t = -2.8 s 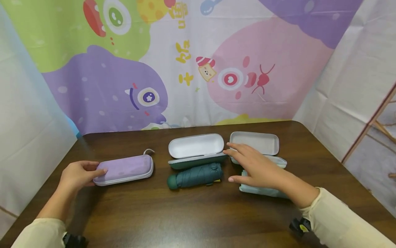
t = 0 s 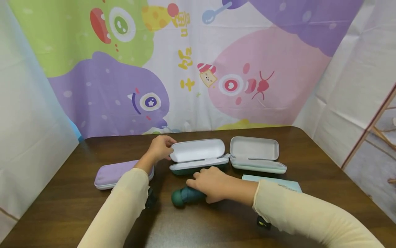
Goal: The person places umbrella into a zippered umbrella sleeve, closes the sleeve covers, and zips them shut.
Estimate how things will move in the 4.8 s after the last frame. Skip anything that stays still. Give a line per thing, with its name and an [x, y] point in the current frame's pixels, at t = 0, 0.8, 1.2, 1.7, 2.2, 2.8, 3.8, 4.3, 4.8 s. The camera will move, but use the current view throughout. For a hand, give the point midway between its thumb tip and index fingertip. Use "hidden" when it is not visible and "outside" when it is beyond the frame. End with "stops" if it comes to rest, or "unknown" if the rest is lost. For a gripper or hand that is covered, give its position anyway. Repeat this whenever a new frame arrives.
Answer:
dark green folded umbrella: [198, 193] [202, 176] [200, 167] [198, 170] [197, 170] [198, 169] hidden hidden hidden
dark green zippered case: [199, 158] [196, 159] [196, 160] [198, 163] [198, 162] [198, 163] [198, 169] stops
left hand: [174, 146] [171, 143] [171, 145] [173, 145] [173, 145] [173, 149] [179, 161] [179, 164] [185, 162]
right hand: [197, 189] [204, 173] [199, 166] [195, 168] [197, 165] [213, 146] [215, 160] [216, 164] [216, 165]

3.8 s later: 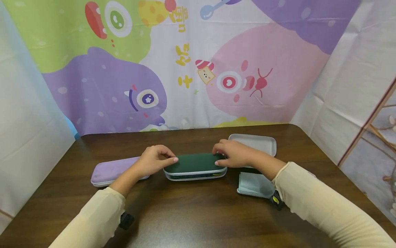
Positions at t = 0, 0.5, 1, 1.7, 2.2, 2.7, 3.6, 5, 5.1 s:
dark green zippered case: [196, 167] [196, 168] [196, 167] [196, 170] [197, 169] [192, 165] [183, 156] [188, 136] [188, 137]
left hand: [176, 159] [177, 161] [182, 160] [183, 166] [184, 161] [179, 156] [168, 147] [177, 135] [178, 134]
right hand: [212, 158] [214, 161] [214, 162] [217, 157] [222, 152] [222, 152] [209, 148] [203, 148] [202, 150]

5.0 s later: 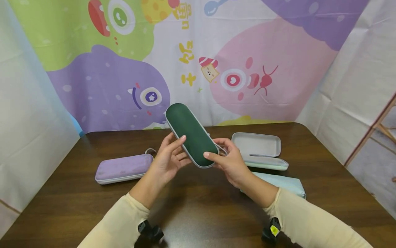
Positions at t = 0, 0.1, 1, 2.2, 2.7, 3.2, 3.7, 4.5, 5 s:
dark green zippered case: [191, 135] [192, 136] [187, 148] [192, 157] [193, 159] [196, 164] [196, 171] [195, 182] [191, 163]
left hand: [180, 134] [181, 133] [180, 140] [187, 147] [188, 149] [192, 153] [194, 160] [194, 169] [180, 162]
right hand: [206, 147] [205, 149] [204, 151] [206, 154] [207, 148] [212, 141] [215, 137] [215, 138] [223, 133]

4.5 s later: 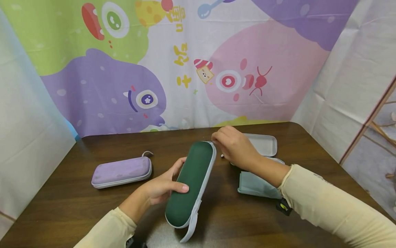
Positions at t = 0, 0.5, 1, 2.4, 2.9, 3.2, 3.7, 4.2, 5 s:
dark green zippered case: [191, 184] [187, 165] [184, 150] [189, 160] [191, 170] [189, 157] [188, 150] [183, 150] [177, 151]
left hand: [191, 170] [176, 164] [159, 152] [163, 162] [164, 163] [157, 150] [153, 143] [167, 148] [171, 145]
right hand: [211, 139] [219, 134] [222, 137] [223, 138] [216, 149] [218, 143] [217, 141] [213, 146] [203, 159]

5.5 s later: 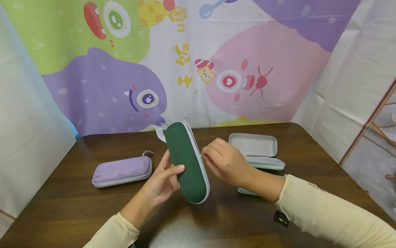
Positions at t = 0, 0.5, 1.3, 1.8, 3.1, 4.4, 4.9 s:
dark green zippered case: [187, 163] [192, 170] [193, 180] [195, 195] [185, 154] [183, 157] [187, 161]
left hand: [181, 152] [186, 159] [190, 168] [193, 181] [157, 147] [164, 147] [169, 150]
right hand: [202, 152] [205, 145] [212, 141] [210, 148] [221, 141] [215, 147] [213, 151]

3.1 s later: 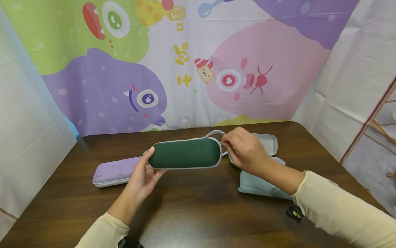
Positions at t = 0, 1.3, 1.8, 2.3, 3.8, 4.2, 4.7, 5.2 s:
dark green zippered case: [185, 154] [183, 157] [187, 161] [191, 162] [186, 157] [187, 161] [189, 161] [191, 158]
left hand: [157, 147] [164, 147] [169, 150] [168, 149] [164, 151] [169, 152] [173, 152] [175, 151]
right hand: [221, 140] [214, 147] [213, 150] [219, 150] [232, 152] [233, 158] [238, 169] [244, 172]

